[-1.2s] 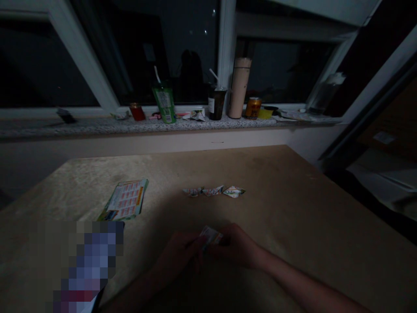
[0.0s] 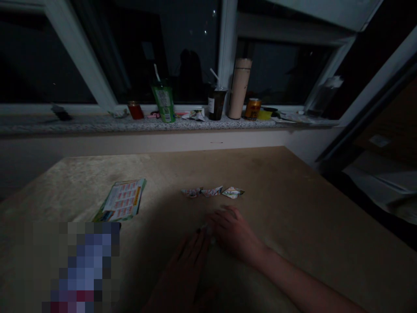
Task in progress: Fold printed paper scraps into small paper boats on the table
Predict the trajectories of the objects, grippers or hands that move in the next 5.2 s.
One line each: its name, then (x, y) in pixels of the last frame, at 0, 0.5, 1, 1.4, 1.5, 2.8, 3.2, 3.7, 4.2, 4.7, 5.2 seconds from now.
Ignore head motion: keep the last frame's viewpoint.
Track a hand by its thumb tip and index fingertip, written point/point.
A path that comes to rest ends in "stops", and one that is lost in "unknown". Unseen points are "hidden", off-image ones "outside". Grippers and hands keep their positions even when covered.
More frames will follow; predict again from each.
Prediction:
folded printed paper scrap: (208, 233) (207, 235) (208, 233) (207, 233) (207, 232) (212, 244) (210, 247) (210, 247) (209, 241) stops
left hand: (209, 286)/(213, 241) (209, 299)/(215, 244) (210, 299)/(214, 245) (208, 297)/(214, 246) (210, 301)/(213, 245) (203, 253)/(210, 251) (201, 242)/(210, 240) (198, 242)/(208, 233) (218, 302)/(215, 256) stops
right hand: (214, 234)/(206, 226) (217, 243)/(207, 226) (216, 243)/(210, 229) (223, 254)/(212, 231) (224, 252)/(213, 237) (220, 260)/(217, 251) (215, 245)/(217, 243) (212, 237)/(213, 239) stops

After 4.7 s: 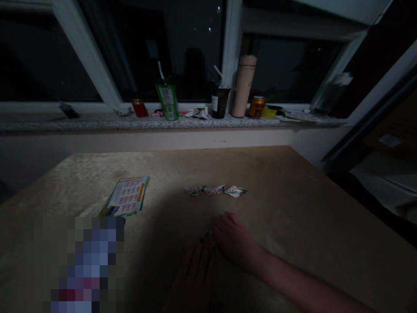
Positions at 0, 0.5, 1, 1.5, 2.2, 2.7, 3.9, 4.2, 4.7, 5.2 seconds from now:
left hand: (220, 297)/(217, 251) (221, 298)/(215, 251) (215, 291)/(214, 247) (217, 299)/(215, 244) (220, 298)/(215, 245) (217, 301)/(216, 244) (211, 296)/(212, 245) (206, 311)/(203, 248) (197, 312)/(200, 249) (204, 297)/(203, 249)
right hand: (215, 237)/(215, 238) (215, 237)/(216, 237) (216, 235)/(216, 237) (217, 238)/(218, 237) (229, 249)/(220, 246) (227, 252)/(213, 249) (225, 253)/(213, 249) (223, 255)/(214, 248) (227, 253)/(217, 245) (227, 255)/(218, 246)

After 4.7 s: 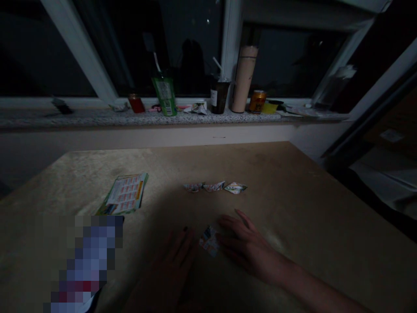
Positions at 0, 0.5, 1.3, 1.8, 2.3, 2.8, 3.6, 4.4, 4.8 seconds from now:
left hand: (197, 307)/(200, 245) (205, 292)/(203, 245) (212, 285)/(219, 240) (209, 265)/(215, 234) (204, 243)/(211, 236) (201, 237)/(206, 236) (200, 244)/(208, 238) (204, 254)/(212, 248) (206, 251)/(211, 247)
right hand: (227, 250)/(217, 242) (227, 251)/(218, 242) (229, 246)/(216, 236) (226, 248)/(212, 239) (216, 249)/(208, 237) (214, 234)/(211, 237) (214, 233)/(206, 230) (221, 246)/(222, 249) (218, 249)/(218, 248)

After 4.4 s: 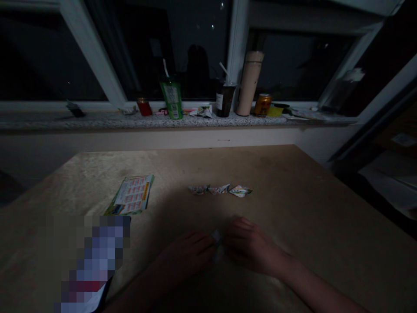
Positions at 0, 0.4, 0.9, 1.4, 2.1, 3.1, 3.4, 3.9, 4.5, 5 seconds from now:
folded printed paper scrap: (217, 242) (217, 243) (217, 242) (215, 236) (215, 236) (213, 236) (212, 236) (212, 236) (214, 233) (217, 235)
left hand: (209, 257)/(217, 251) (211, 254)/(216, 250) (211, 249)/(217, 249) (207, 243)/(209, 240) (206, 233)/(208, 235) (216, 287)/(220, 254) (223, 297)/(218, 253) (222, 297)/(216, 252) (216, 280)/(218, 242) (220, 295)/(221, 243)
right hand: (226, 250)/(228, 252) (223, 252)/(223, 252) (222, 249)/(225, 252) (222, 238)/(221, 239) (222, 237)/(221, 238) (221, 238)/(220, 238) (222, 237)/(221, 238) (220, 238)/(220, 237) (216, 232)/(218, 233) (223, 242)/(225, 236)

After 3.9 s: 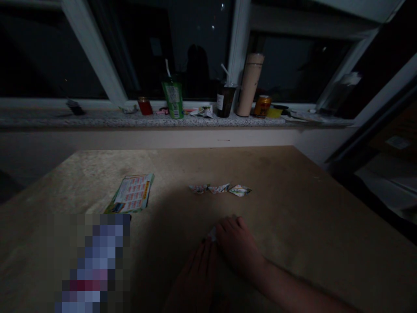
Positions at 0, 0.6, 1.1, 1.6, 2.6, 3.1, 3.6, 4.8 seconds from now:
left hand: (221, 294)/(216, 251) (216, 277)/(218, 240) (219, 292)/(221, 241) (226, 301)/(222, 241) (219, 289)/(223, 240) (224, 303)/(217, 243) (222, 299)/(211, 243) (207, 259)/(212, 233)
right hand: (220, 236)/(219, 236) (215, 231)/(218, 231) (222, 240)/(224, 235) (226, 242)/(233, 242) (225, 244)/(236, 237) (224, 241)/(232, 237) (219, 240)/(228, 240) (221, 238)/(224, 238)

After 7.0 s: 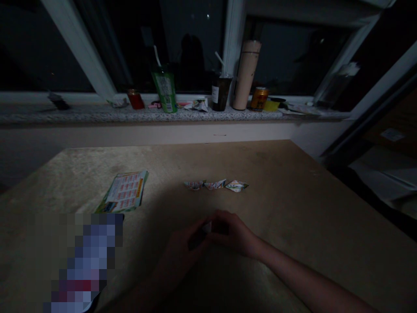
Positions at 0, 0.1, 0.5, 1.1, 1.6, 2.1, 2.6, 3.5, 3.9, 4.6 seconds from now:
folded printed paper scrap: (207, 229) (208, 228) (207, 228) (205, 228) (204, 228) (206, 232) (203, 231) (204, 234) (205, 232) (209, 238)
left hand: (207, 240)/(212, 219) (206, 240)/(212, 219) (206, 239)/(212, 219) (208, 240)/(213, 228) (207, 240)/(213, 224) (205, 240)/(213, 222) (199, 231)/(205, 214) (209, 247)/(205, 218) (211, 246)/(209, 255) (213, 253)/(210, 276)
right hand: (207, 240)/(205, 227) (206, 239)/(205, 226) (205, 238)/(205, 225) (205, 237)/(203, 226) (206, 236)/(203, 225) (209, 232)/(202, 224) (212, 233)/(202, 226) (204, 236)/(208, 236) (207, 233)/(213, 233) (204, 244)/(213, 259)

